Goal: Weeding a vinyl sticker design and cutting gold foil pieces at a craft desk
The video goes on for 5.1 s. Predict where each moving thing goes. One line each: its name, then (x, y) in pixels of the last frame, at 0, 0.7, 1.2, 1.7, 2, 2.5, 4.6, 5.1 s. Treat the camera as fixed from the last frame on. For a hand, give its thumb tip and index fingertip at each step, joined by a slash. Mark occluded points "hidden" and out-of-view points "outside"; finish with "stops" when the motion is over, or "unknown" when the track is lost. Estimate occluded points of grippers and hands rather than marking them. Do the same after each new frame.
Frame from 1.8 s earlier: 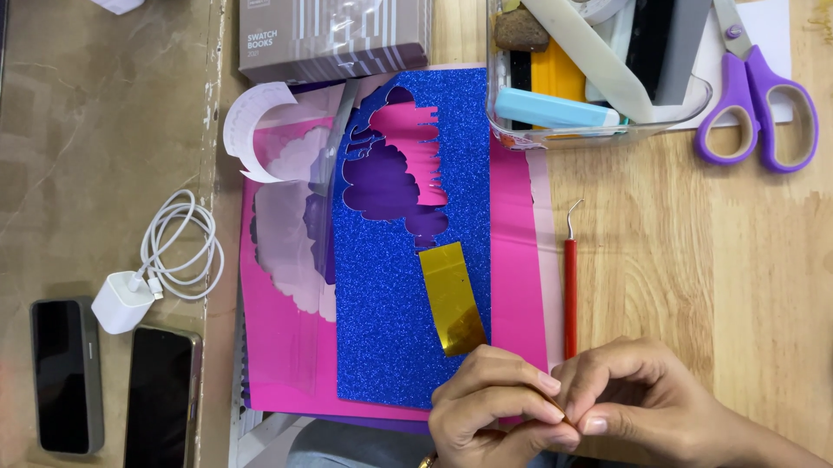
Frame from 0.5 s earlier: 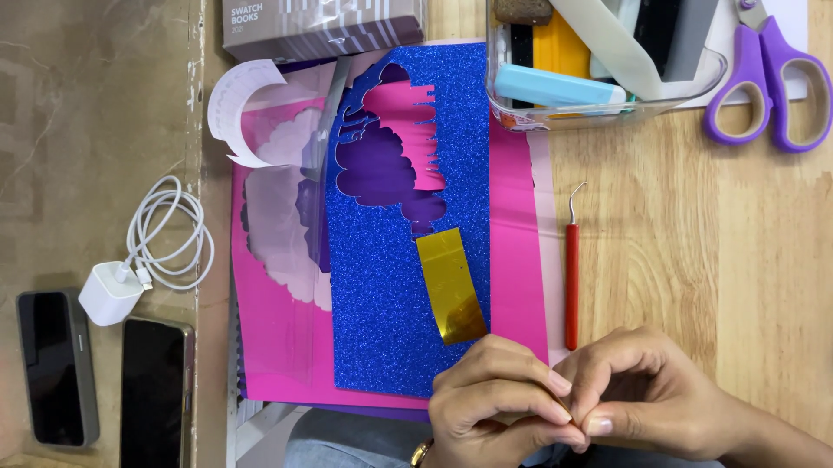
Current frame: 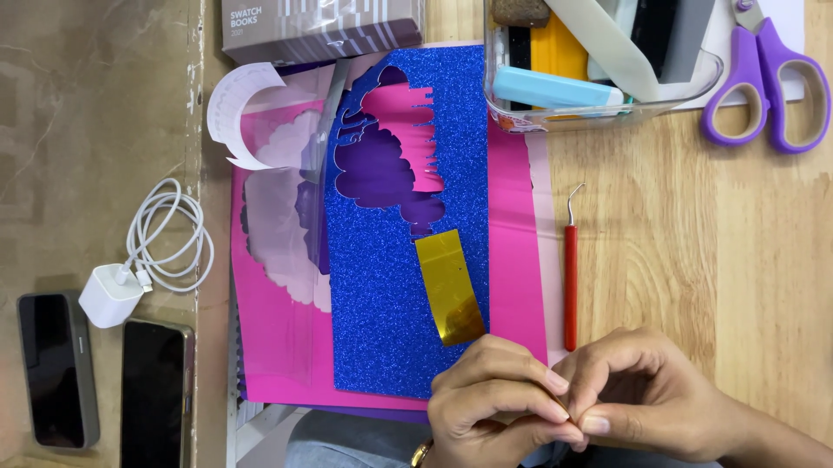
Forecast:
gold foil vinyl strip with white backing: (568, 408) (569, 411) (565, 410) (567, 419) hidden hidden hidden outside
left hand: (581, 430)/(562, 407) (577, 431)/(563, 410) (579, 430)/(561, 408) (577, 435)/(562, 414) (579, 441)/(562, 421) (580, 443)/(560, 421) (715, 183)/(714, 199) outside

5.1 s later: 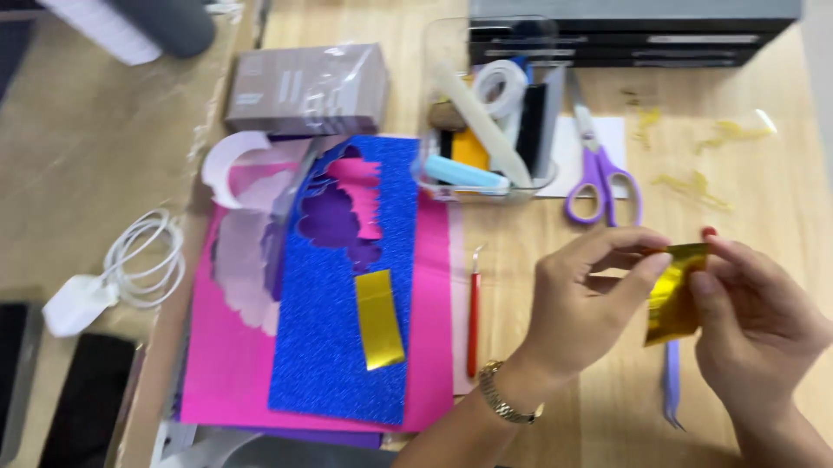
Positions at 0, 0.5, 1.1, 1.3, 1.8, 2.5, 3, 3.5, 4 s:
gold foil vinyl strip with white backing: (675, 294) (671, 295) (656, 297) (655, 301) (652, 307) (643, 311) (639, 298) (686, 283) (677, 292)
left hand: (662, 257)/(665, 243) (659, 260)/(663, 249) (660, 261)/(654, 247) (648, 253)/(642, 246) (641, 252)/(632, 250) (632, 251)/(624, 251) (622, 249)/(612, 246) (700, 317)/(676, 255) (682, 312)/(670, 258)
right hand: (703, 271)/(720, 243) (687, 282)/(704, 251) (662, 272)/(676, 241) (666, 269)/(668, 242) (667, 269)/(666, 246) (654, 278)/(659, 250) (652, 296)/(653, 263) (697, 298)/(715, 298) (694, 308)/(707, 310)

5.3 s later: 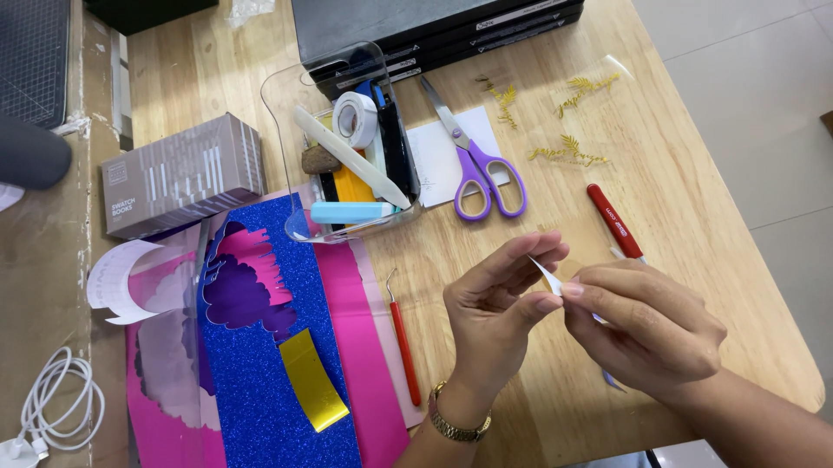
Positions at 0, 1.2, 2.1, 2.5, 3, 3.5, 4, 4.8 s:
gold foil vinyl strip with white backing: (548, 277) (541, 282) (544, 308) (511, 284) (550, 248) (542, 241) (532, 242) (554, 262)
left hand: (556, 299)/(535, 238) (547, 289)/(532, 255) (553, 286)/(526, 245) (499, 258)/(454, 235) (485, 262)/(459, 247) (499, 258)/(462, 240) (489, 260)/(455, 243) (572, 334)/(558, 315)
right hand: (564, 294)/(573, 289) (560, 299)/(567, 295) (579, 280)/(570, 278) (532, 321)/(516, 293) (603, 240)/(623, 219) (634, 237)/(621, 213) (626, 240)/(602, 218) (575, 315)/(583, 314)

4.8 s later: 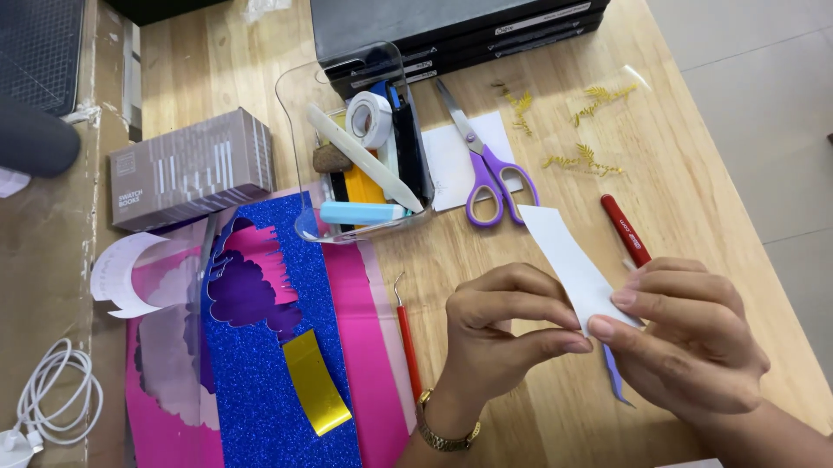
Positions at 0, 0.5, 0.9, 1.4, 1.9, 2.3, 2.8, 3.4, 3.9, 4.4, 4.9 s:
gold foil vinyl strip with white backing: (573, 269) (571, 271) (553, 273) (547, 267) (571, 291) (584, 329) (595, 339) stops
left hand: (591, 343)/(577, 323) (587, 339)/(578, 322) (579, 330)/(571, 319) (581, 326)/(567, 314) (559, 283)/(569, 268) (564, 296)/(583, 298) (584, 308)/(593, 306) (583, 308)/(592, 306) stops
right hand: (592, 323)/(601, 322) (599, 321)/(601, 321) (590, 312)/(594, 319) (594, 313)/(586, 320) (582, 301)/(591, 286) (612, 303)/(584, 307) (619, 312)/(591, 316) (616, 311)/(593, 315) stops

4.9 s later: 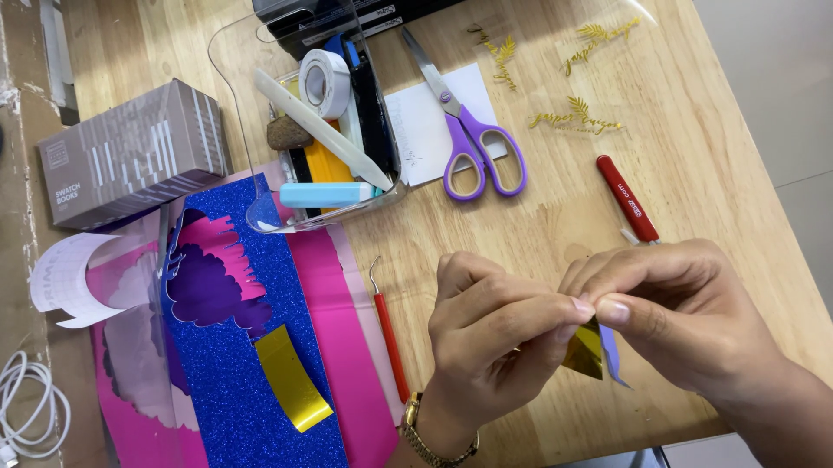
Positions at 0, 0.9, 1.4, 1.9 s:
gold foil vinyl strip with white backing: (582, 350) (581, 340) (572, 337) (568, 333)
left hand: (565, 311)/(584, 309) (562, 304)/(572, 303) (550, 301)/(573, 295) (547, 296)/(573, 295)

